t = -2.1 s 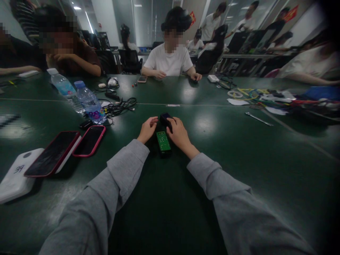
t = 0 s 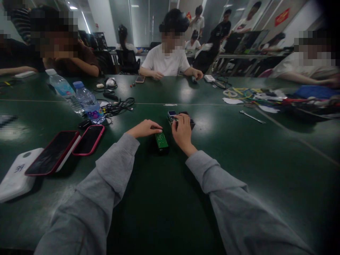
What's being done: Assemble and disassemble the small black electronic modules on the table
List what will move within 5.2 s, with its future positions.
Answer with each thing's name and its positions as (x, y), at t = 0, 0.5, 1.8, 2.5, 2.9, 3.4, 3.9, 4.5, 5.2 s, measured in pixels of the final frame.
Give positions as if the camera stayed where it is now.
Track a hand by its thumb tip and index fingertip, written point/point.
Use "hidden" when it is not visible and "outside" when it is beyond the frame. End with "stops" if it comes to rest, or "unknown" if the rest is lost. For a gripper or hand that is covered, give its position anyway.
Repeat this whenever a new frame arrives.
circuit board with small display: (161, 140) (155, 122) hidden hidden hidden hidden (159, 124) stops
black plastic module case: (162, 145) (154, 127) (158, 125) (158, 125) (160, 124) (162, 117) (142, 119) (146, 123) (146, 121)
left hand: (161, 132)/(164, 130) (150, 116)/(150, 114) (150, 127)/(155, 120) (154, 121)/(156, 118) (154, 126)/(158, 116) (162, 119)/(158, 106) (141, 120)/(140, 118) (148, 133)/(148, 125) (159, 135)/(163, 127)
right hand: (176, 122)/(173, 117) (164, 124)/(167, 121) (162, 133)/(157, 124) (156, 135)/(161, 121) (158, 135)/(161, 120) (160, 130)/(170, 113) (178, 122)/(181, 111) (174, 127)/(171, 123) (185, 128)/(185, 120)

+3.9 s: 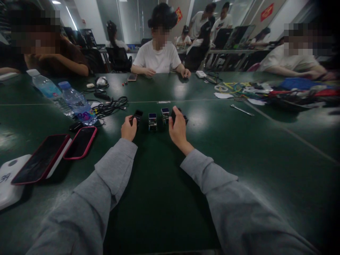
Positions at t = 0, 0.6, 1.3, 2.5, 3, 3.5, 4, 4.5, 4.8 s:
left hand: (135, 119)/(133, 117) (142, 131)/(141, 123) (153, 132)/(157, 124) (144, 130)/(145, 122) (143, 129)/(144, 122) (152, 130)/(153, 120) (153, 128)/(156, 121) (146, 128)/(144, 118) (144, 128)/(144, 120)
right hand: (171, 118)/(173, 107) (168, 124)/(165, 120) (179, 124)/(179, 116) (180, 123)/(181, 115) (179, 123)/(180, 112) (170, 129)/(166, 120) (172, 127)/(167, 121) (180, 120)/(179, 114) (182, 123)/(183, 115)

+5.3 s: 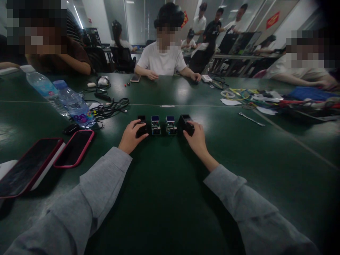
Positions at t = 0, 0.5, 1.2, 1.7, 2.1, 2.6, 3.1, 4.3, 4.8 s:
black plastic module case: (186, 124) (186, 124) (185, 120) (185, 120) (185, 120) (186, 123) (187, 126) (203, 129) hidden
left hand: (146, 134)/(145, 124) (147, 136)/(148, 125) (147, 136)/(150, 128) (146, 136)/(150, 127) (146, 135)/(150, 127) (147, 135)/(150, 127) (140, 130)/(136, 116) (137, 123)/(136, 127) (136, 122)/(137, 127)
right hand: (186, 131)/(188, 122) (186, 128)/(188, 117) (175, 133)/(175, 125) (175, 133)/(174, 125) (176, 132)/(174, 125) (187, 128)/(189, 120) (193, 124)/(195, 121) (203, 133)/(211, 127) unknown

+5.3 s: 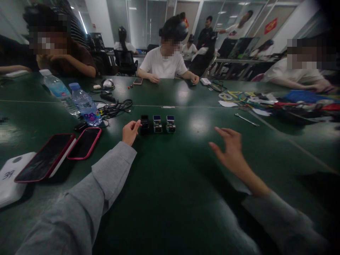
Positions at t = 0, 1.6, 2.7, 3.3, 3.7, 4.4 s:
right hand: (206, 142)/(209, 128) (183, 122)/(180, 124) unknown

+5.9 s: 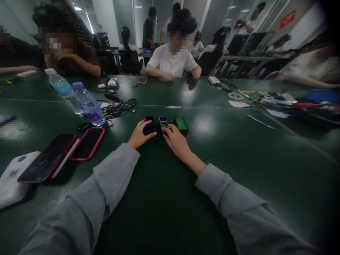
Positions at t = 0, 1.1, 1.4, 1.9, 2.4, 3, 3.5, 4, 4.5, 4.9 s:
right hand: (166, 135)/(163, 129) (165, 133)/(167, 125) (166, 132)/(168, 125) (167, 131)/(169, 125) (167, 132)/(169, 125) (166, 134)/(165, 128) stops

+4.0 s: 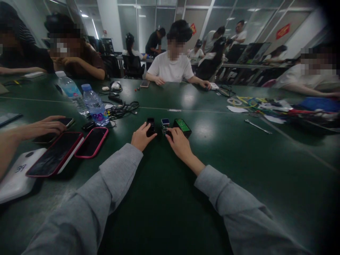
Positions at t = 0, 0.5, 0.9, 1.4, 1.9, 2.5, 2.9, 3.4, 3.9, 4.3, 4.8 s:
left hand: (156, 134)/(151, 124) (159, 136)/(154, 126) (160, 138)/(154, 120) (160, 137)/(152, 119) (158, 135)/(148, 115) (159, 136)/(151, 118) (157, 136)/(142, 115) (159, 132)/(142, 115) (156, 137)/(145, 117) (153, 140)/(150, 120) (152, 141)/(151, 124)
right hand: (168, 134)/(167, 129) (167, 134)/(167, 130) (167, 134)/(167, 129) (167, 134)/(167, 129) (167, 135)/(168, 129) (167, 135)/(167, 129) (168, 135)/(167, 130) (158, 136)/(161, 126) (157, 133)/(157, 127) (153, 137)/(155, 128) (163, 133)/(162, 126)

